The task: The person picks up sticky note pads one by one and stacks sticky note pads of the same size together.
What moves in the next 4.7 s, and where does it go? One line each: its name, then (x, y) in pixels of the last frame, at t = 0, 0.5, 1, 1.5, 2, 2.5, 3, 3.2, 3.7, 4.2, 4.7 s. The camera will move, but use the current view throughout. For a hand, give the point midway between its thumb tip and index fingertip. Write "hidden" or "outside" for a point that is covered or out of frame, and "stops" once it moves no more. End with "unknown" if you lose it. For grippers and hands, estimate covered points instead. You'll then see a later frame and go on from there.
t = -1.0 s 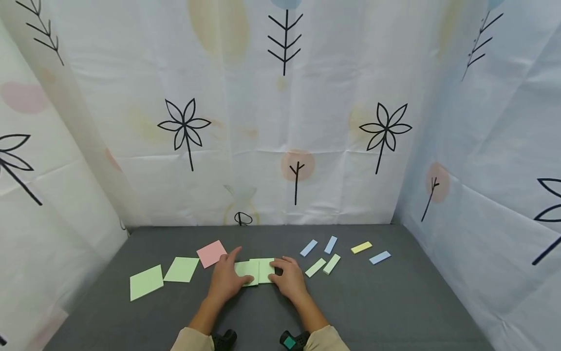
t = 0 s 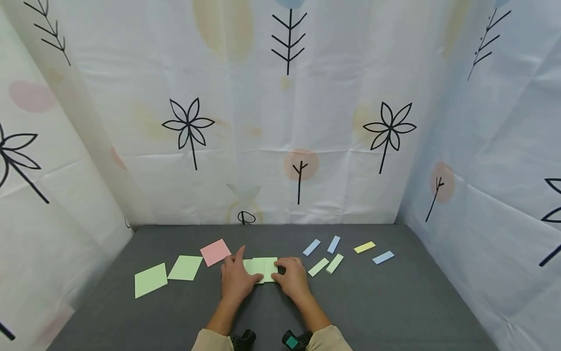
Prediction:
green square sticky note pad: (252, 271) (257, 271) (262, 270) stops
left hand: (251, 262) (253, 260) (257, 260) (259, 259) (259, 259) (256, 260) (255, 261) (255, 261) (255, 261) (250, 258) (233, 255)

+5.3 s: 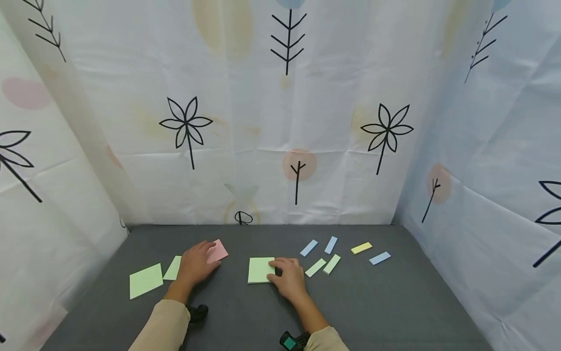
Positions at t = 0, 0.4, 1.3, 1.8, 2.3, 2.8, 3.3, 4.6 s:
pink square sticky note pad: (213, 253) (216, 254) (219, 254) (219, 254) (219, 254) (219, 255) (225, 255) (251, 272)
left hand: (214, 253) (216, 254) (216, 254) (214, 254) (214, 253) (209, 253) (214, 250) (232, 259)

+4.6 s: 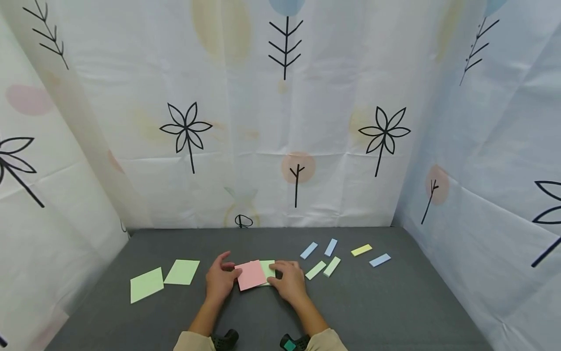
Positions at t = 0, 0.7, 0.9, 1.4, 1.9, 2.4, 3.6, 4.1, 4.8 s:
pink square sticky note pad: (251, 275) (253, 276) (254, 275) (260, 273) stops
left hand: (232, 262) (238, 267) (239, 267) (245, 265) (248, 264) (248, 264) (204, 263) (186, 273) (194, 273)

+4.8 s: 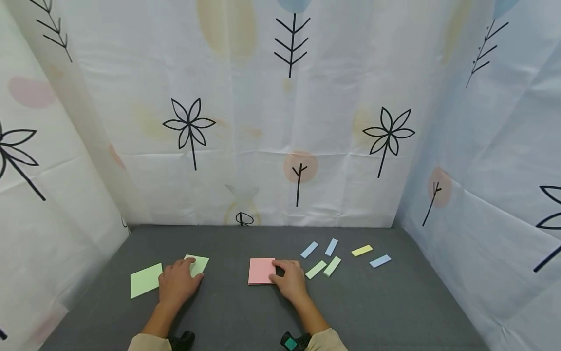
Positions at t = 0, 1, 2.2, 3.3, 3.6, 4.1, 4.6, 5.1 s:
green square sticky note pad: (191, 267) (222, 268) (223, 268) (230, 267) stops
left hand: (194, 270) (222, 272) (223, 266) (226, 272) (228, 269) (224, 266) (222, 262) (219, 260)

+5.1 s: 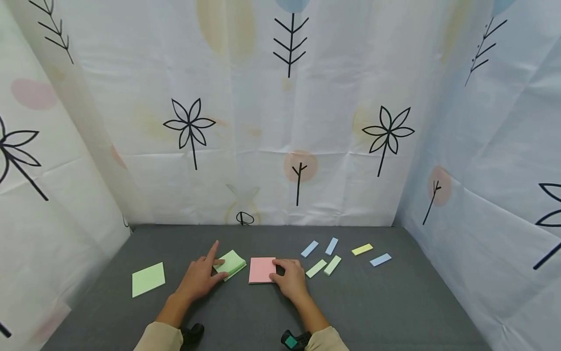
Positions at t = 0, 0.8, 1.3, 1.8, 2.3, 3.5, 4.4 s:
green square sticky note pad: (230, 264) (229, 265) (230, 264) (231, 263) (230, 265) (249, 270) (256, 267)
left hand: (220, 259) (221, 264) (220, 265) (221, 259) (216, 259) (230, 261) (241, 265)

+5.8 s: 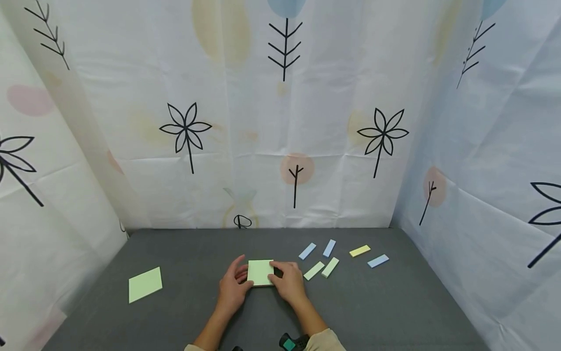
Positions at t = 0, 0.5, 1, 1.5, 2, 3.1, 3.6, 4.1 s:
green square sticky note pad: (145, 285) (145, 285) (145, 285) (145, 285) (145, 285) (160, 281) (182, 278) (202, 276)
left hand: (246, 270) (241, 271) (228, 274) (202, 273) (174, 282) (166, 287) (185, 286) (198, 284)

